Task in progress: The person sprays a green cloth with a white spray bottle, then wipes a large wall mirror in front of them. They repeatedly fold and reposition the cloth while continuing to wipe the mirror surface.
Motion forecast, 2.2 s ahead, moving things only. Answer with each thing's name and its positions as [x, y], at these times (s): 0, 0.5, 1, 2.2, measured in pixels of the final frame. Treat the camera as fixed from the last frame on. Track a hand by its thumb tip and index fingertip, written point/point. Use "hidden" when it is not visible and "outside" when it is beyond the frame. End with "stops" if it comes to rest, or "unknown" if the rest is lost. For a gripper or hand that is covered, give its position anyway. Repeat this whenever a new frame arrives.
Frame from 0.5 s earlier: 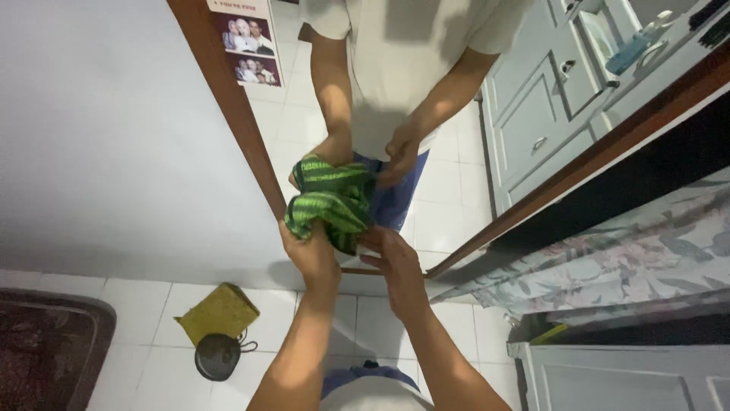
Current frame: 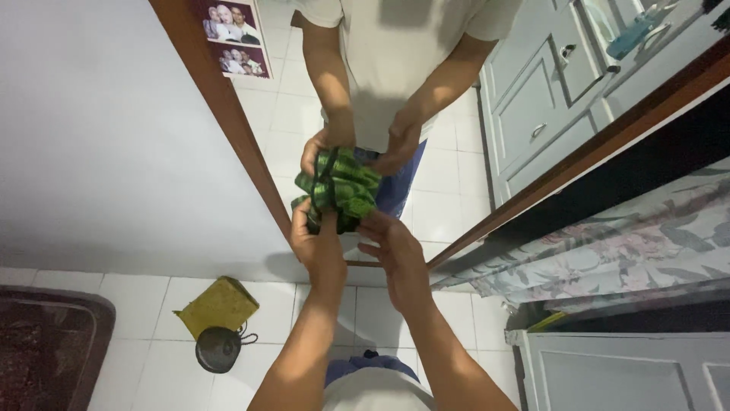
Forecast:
green striped cloth: [336, 203] [334, 189] [354, 199] [382, 222]
left hand: [328, 206]/[323, 198] [318, 190]/[311, 184] [339, 201]/[332, 192] [372, 223]/[364, 209]
right hand: [398, 226]/[368, 210] [403, 228]/[371, 215] [412, 228]/[387, 220] [438, 228]/[415, 216]

